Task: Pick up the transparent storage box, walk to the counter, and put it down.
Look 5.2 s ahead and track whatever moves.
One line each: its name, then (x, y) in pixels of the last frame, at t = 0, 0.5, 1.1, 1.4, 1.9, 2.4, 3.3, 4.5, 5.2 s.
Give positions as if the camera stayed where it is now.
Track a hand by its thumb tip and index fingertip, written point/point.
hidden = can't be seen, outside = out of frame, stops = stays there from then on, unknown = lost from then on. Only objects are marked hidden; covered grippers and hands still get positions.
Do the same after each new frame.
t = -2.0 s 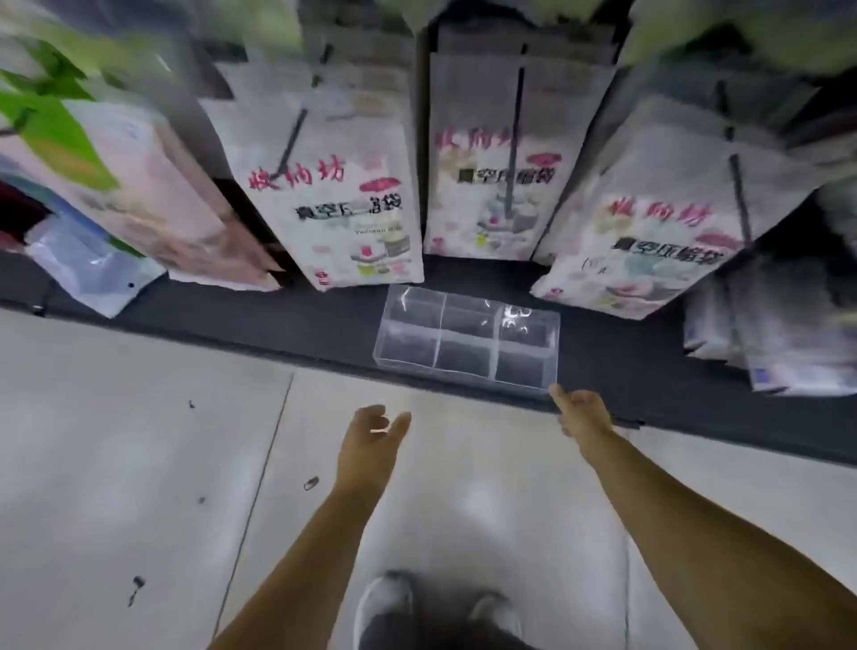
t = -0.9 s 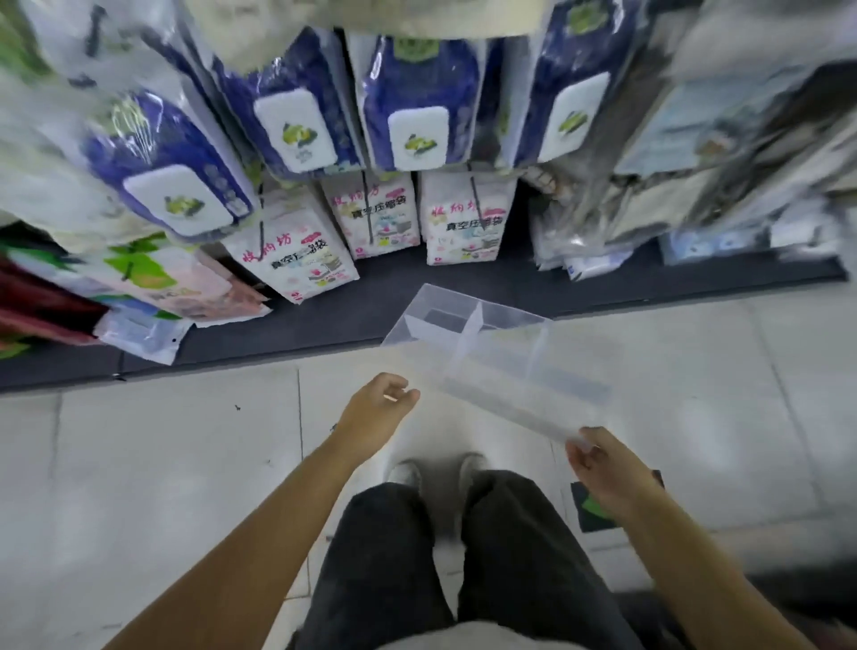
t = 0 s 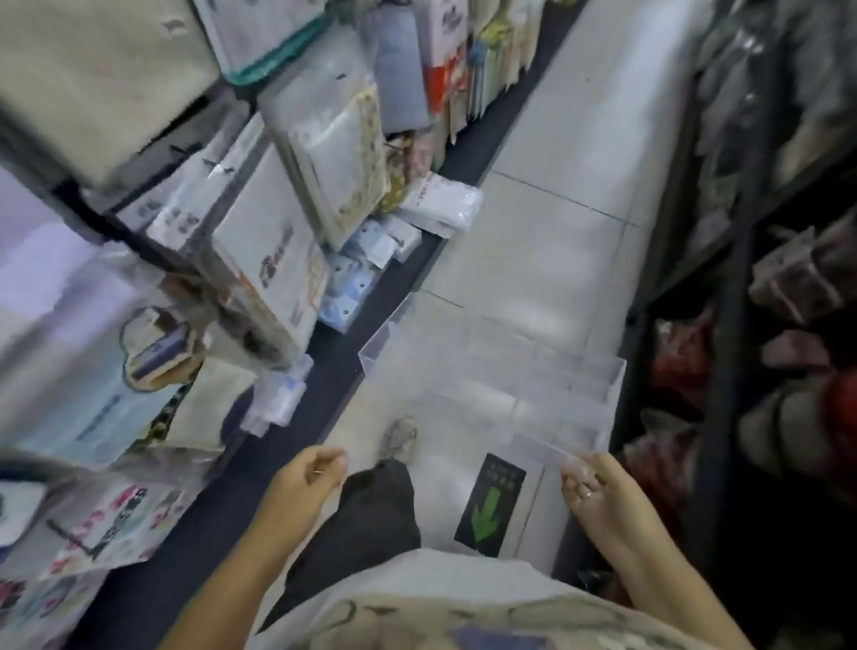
transparent divided storage box: (493, 379) (599, 195) outside outside outside outside outside outside outside
left hand: (343, 463)/(347, 459) (488, 131)/(488, 136) (581, 31)/(582, 31) outside outside outside outside outside outside
right hand: (576, 452)/(572, 454) (634, 279)/(630, 274) (719, 69)/(719, 66) (734, 15)/(734, 13) outside outside outside outside outside

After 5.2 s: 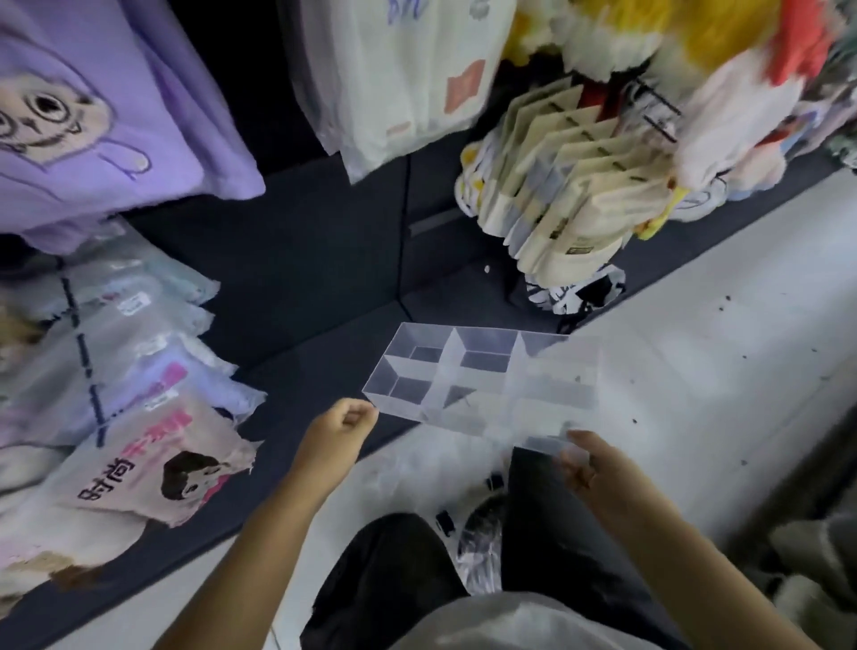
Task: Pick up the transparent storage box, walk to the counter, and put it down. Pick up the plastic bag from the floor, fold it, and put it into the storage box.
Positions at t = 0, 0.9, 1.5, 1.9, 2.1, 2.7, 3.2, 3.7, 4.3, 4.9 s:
transparent divided storage box: (482, 383) (390, 332) (400, 346) (396, 342) stops
translucent plastic bag: hidden hidden hidden hidden hidden (454, 441) (467, 408) (463, 390) (468, 380) (463, 385)
left hand: (373, 408)/(376, 411) (409, 394)/(392, 387) (416, 414)/(397, 399) (418, 416)/(396, 400) (418, 416)/(397, 401) (412, 413)/(397, 405) (440, 405)/(442, 408) (436, 370)/(444, 375) (439, 372)/(440, 373) (454, 372)/(446, 369)
right hand: (567, 435)/(559, 436) (433, 322)/(432, 323) (422, 363)/(419, 339) (401, 366)/(399, 340) (397, 359)/(394, 333) (444, 436)/(440, 430) (449, 365)/(447, 374) (447, 390)/(440, 380) (467, 351)/(468, 333) (465, 356)/(460, 357)

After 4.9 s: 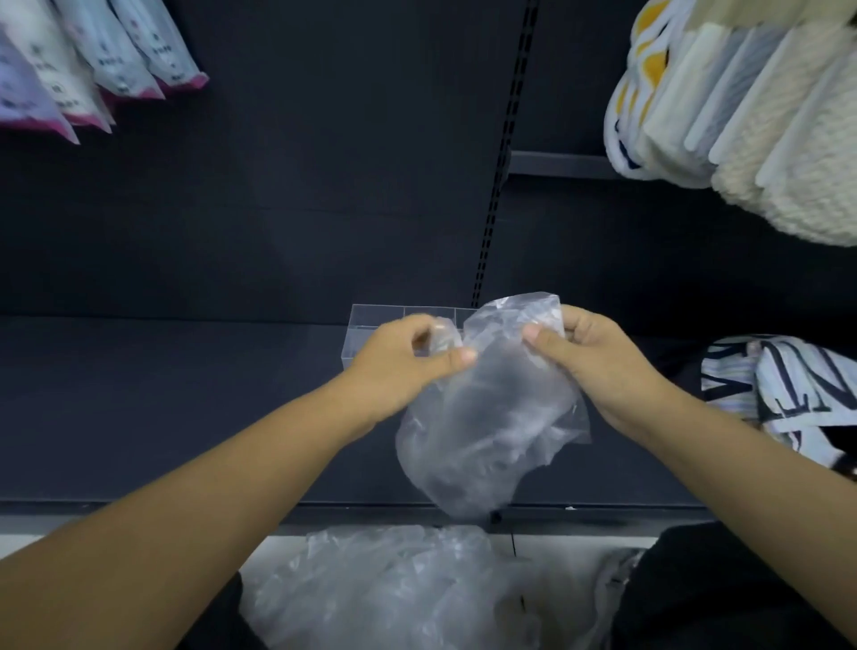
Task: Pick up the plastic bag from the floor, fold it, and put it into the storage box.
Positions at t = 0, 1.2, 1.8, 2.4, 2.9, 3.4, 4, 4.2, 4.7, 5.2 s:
translucent plastic bag: (491, 402) (397, 397) (387, 410) (393, 447) (387, 467) (395, 456) (417, 448) (413, 451) (406, 452) (415, 451)
left hand: (479, 342)/(466, 344) (386, 284)/(391, 315) (317, 309)/(320, 332) (334, 398)/(336, 410) (314, 487)/(322, 524) (334, 510)/(339, 531) (383, 464)/(363, 427) (389, 459)/(367, 427) (385, 431)/(369, 400) (400, 467)/(388, 430)
right hand: (522, 329)/(510, 333) (495, 416)/(491, 354) (562, 361)/(567, 374) (541, 404)/(535, 408) (445, 517)/(457, 530) (532, 478)/(528, 484) (378, 460)/(388, 429) (437, 458)/(460, 428) (410, 425)/(425, 396) (462, 457)/(481, 423)

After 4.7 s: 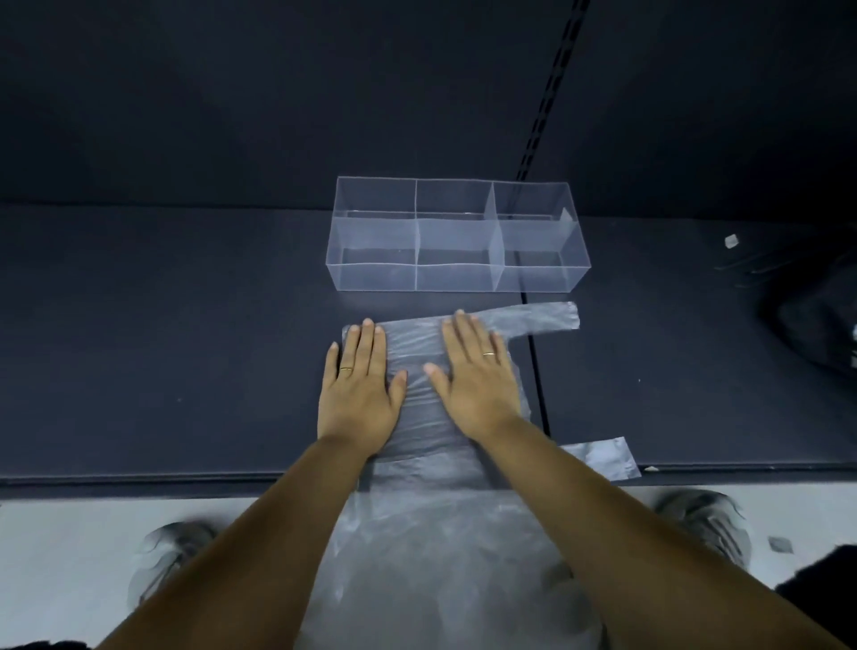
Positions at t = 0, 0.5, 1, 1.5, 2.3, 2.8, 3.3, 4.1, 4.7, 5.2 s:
translucent plastic bag: (428, 395) (444, 405) (435, 409) (423, 399) (418, 400) (421, 373) (419, 372) (413, 369) (416, 371) (421, 378)
left hand: (398, 368)/(373, 325) (425, 434)/(403, 373) (373, 517)/(390, 501) (359, 426)/(357, 429) (334, 423)/(324, 445) (324, 349)/(319, 374) (368, 372)/(369, 348) (400, 442)/(387, 398) (379, 433)/(389, 420) (339, 403)/(345, 404)
right hand: (432, 360)/(451, 316) (513, 414)/(537, 361) (538, 470)/(540, 476) (545, 478)/(539, 427) (588, 420)/(592, 436) (558, 330)/(561, 321) (537, 315)/(543, 316) (463, 418)/(465, 401) (436, 448)/(444, 379) (479, 372)/(484, 378)

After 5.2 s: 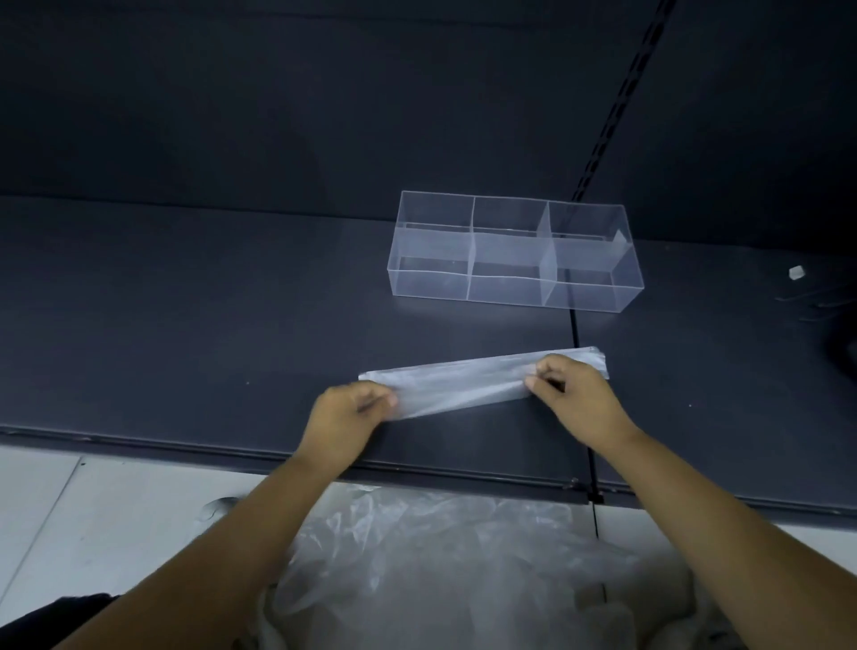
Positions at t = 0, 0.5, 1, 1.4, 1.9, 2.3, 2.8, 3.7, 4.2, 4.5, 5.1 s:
translucent plastic bag: (469, 382) (469, 378) (489, 374) (480, 377) (489, 381) (492, 426) (485, 420) (476, 418) (471, 392) stops
left hand: (391, 398)/(396, 400) (367, 374)/(372, 362) (422, 427)/(406, 377) (423, 421)/(405, 379) (423, 426)/(408, 376) (568, 507)/(537, 407) (519, 411)/(544, 410) (475, 409)/(476, 388) (482, 412)/(482, 404) (458, 371)/(466, 377) (464, 399)/(454, 355)
right hand: (525, 381)/(530, 387) (538, 367)/(528, 371) (414, 404)/(426, 355) (569, 361)/(572, 330) (592, 362)/(594, 370) (604, 463)/(605, 453) (554, 376)/(514, 399) (514, 433)/(519, 429) (526, 397)/(527, 369) (490, 410)/(488, 389) (478, 394)/(490, 384)

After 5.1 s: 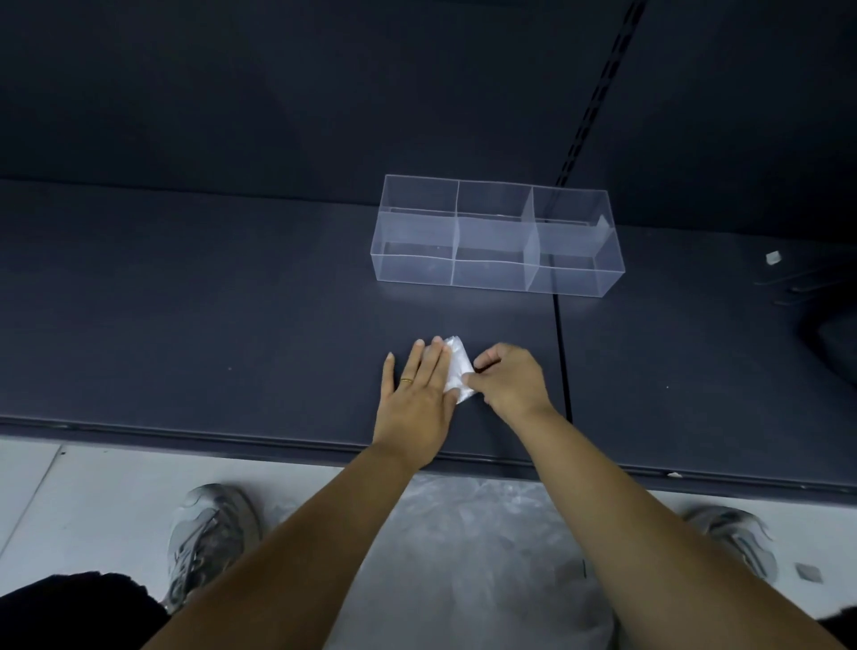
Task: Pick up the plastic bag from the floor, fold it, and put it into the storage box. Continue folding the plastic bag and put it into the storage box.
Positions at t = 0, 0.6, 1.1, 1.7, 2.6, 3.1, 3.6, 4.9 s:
translucent plastic bag: (455, 369) (447, 368) (477, 326) (569, 216) (582, 243) stops
translucent plastic bag: hidden hidden hidden hidden (492, 575) (535, 522) (436, 497) (565, 570)
left hand: (448, 383)/(439, 339) (458, 390)/(414, 336) (480, 314)/(470, 285) (513, 298)/(499, 245) (418, 469)/(391, 410) (484, 470)/(486, 451) (428, 504)/(427, 535) (476, 506)/(559, 507)
right hand: (462, 378)/(474, 367) (465, 376)/(475, 383) (487, 330)/(489, 307) (580, 211)/(590, 210) (469, 604)/(499, 537) (572, 461)/(548, 466) (660, 576)/(631, 552) (610, 562)/(634, 585)

